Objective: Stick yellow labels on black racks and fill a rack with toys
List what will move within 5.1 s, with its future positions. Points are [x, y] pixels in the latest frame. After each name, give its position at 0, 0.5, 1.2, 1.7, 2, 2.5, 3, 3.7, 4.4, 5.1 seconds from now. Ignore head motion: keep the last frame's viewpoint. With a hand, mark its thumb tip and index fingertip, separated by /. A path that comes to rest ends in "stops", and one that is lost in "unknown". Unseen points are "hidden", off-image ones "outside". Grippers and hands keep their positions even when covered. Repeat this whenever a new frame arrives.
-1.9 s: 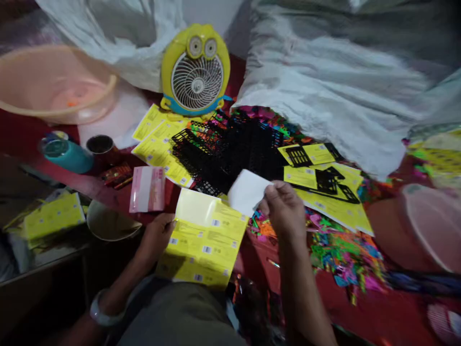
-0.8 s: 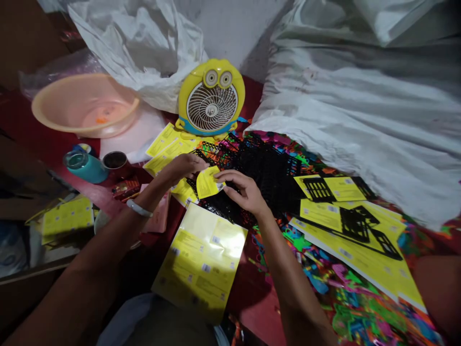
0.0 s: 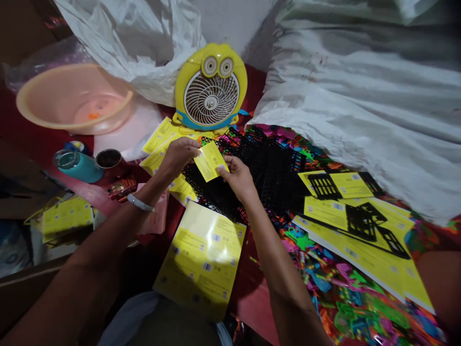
yellow label: [211, 161] [208, 165] [207, 167] [207, 166] [208, 166] [208, 167] [207, 168] [205, 169] [211, 176] [216, 208]
black plastic rack: [212, 183] [212, 183] [212, 183] [212, 183] [212, 183] [212, 183] [212, 183] [206, 177] [210, 181] [214, 202]
left hand: [201, 154]/[199, 148] [194, 160]/[196, 154] [192, 164]/[196, 156] [194, 162]/[196, 156] [194, 162]/[196, 155] [192, 163]/[196, 155] [191, 163]/[195, 153] [193, 164]/[192, 153] [204, 193]/[218, 175] [201, 201]/[205, 204]
right hand: [215, 168]/[218, 162] [216, 165]/[220, 169] [216, 169]/[218, 171] [215, 168]/[219, 171] [215, 167]/[219, 171] [217, 170]/[218, 172] [217, 171]/[217, 169] [214, 175]/[214, 166] [207, 187]/[207, 177] [219, 230]/[217, 206]

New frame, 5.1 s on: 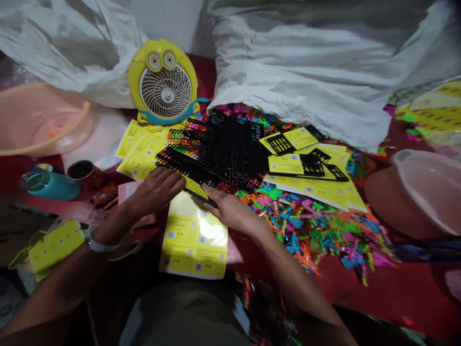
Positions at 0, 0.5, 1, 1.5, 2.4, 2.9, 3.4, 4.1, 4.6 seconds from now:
yellow label backing sheet: [194, 235] [197, 230] [200, 236] [200, 233] [201, 232] [195, 247] [204, 237] stops
black plastic rack: [192, 183] [302, 119] [287, 130] stops
yellow label: [181, 231] [181, 231] [182, 232] [181, 231] [178, 241] [270, 179] [246, 150] [242, 150] [242, 147]
left hand: [178, 182]/[184, 185] [184, 202]/[173, 187] [174, 214]/[174, 221] [175, 215]/[176, 224] [176, 213]/[176, 221] [171, 213]/[172, 213] [200, 184]/[196, 171] [231, 163]/[236, 151] [239, 171]/[238, 157]
right hand: [202, 204]/[196, 186] [272, 159]/[288, 136] [178, 227]/[176, 224] [180, 227]/[177, 228] [189, 244]/[180, 251] [267, 175]/[275, 174] [244, 147]/[258, 138] [240, 146]/[254, 140] [243, 149]/[253, 138]

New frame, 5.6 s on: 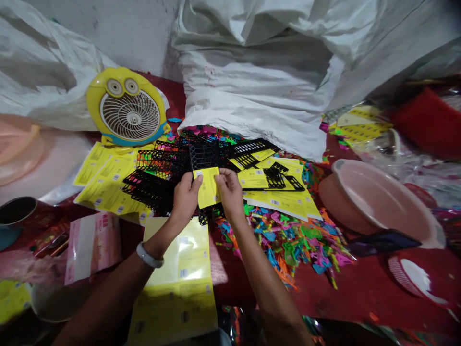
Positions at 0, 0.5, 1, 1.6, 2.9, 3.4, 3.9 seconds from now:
yellow label backing sheet: [176, 279] [176, 279] [165, 279] [158, 288] [175, 274] [162, 271] [162, 271]
yellow label: [207, 186] [249, 153] stops
black plastic rack: [206, 181] [250, 152] stops
yellow label: [194, 234] [194, 234] [188, 241] [184, 258] [198, 255] [224, 191] [204, 161]
left hand: [201, 177]/[202, 181] [172, 217]/[171, 210] [170, 230]/[171, 216] [176, 236]/[174, 245] [168, 229]/[173, 233] [176, 214]/[180, 210] [185, 166]/[186, 163]
right hand: [215, 175]/[216, 176] [218, 196]/[217, 188] [194, 231]/[197, 232] [180, 245]/[174, 242] [216, 251]/[219, 254] [226, 185]/[241, 178] [204, 161]/[217, 153]

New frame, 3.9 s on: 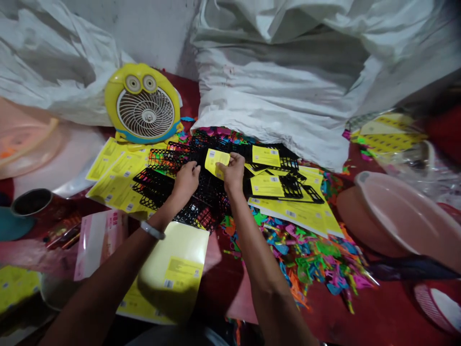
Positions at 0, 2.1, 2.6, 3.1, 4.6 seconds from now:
yellow label backing sheet: [166, 271] [166, 271] [166, 271] [166, 271] [177, 279]
yellow label: [217, 162] [212, 179] [202, 177] [275, 155] [286, 161]
black plastic rack: [210, 178] [212, 182] [202, 181] [283, 154] [289, 164]
yellow label: [137, 303] [137, 303] [137, 303] [137, 303] outside
left hand: [197, 167]/[199, 164] [199, 183]/[200, 181] [194, 182]/[191, 182] [168, 215]/[171, 208] [145, 287]/[146, 298]
right hand: [217, 163]/[232, 155] [231, 163]/[232, 174] [231, 171]/[234, 170] [287, 166]/[259, 169] [145, 302]/[142, 304]

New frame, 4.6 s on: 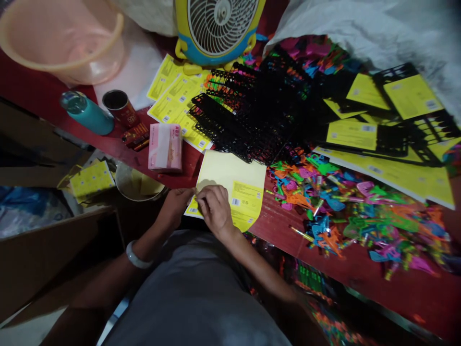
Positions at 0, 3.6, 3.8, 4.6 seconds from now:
yellow label backing sheet: [227, 190] [240, 185] [240, 185] [221, 190]
yellow label: [197, 206] [261, 140] [256, 160] [364, 91]
black plastic rack: hidden [253, 151] [250, 169] [365, 89]
yellow label: [246, 199] hidden hidden [234, 194]
right hand: [199, 197]/[196, 198] [236, 190]/[242, 161] [275, 150]/[295, 129] [238, 188]/[236, 184]

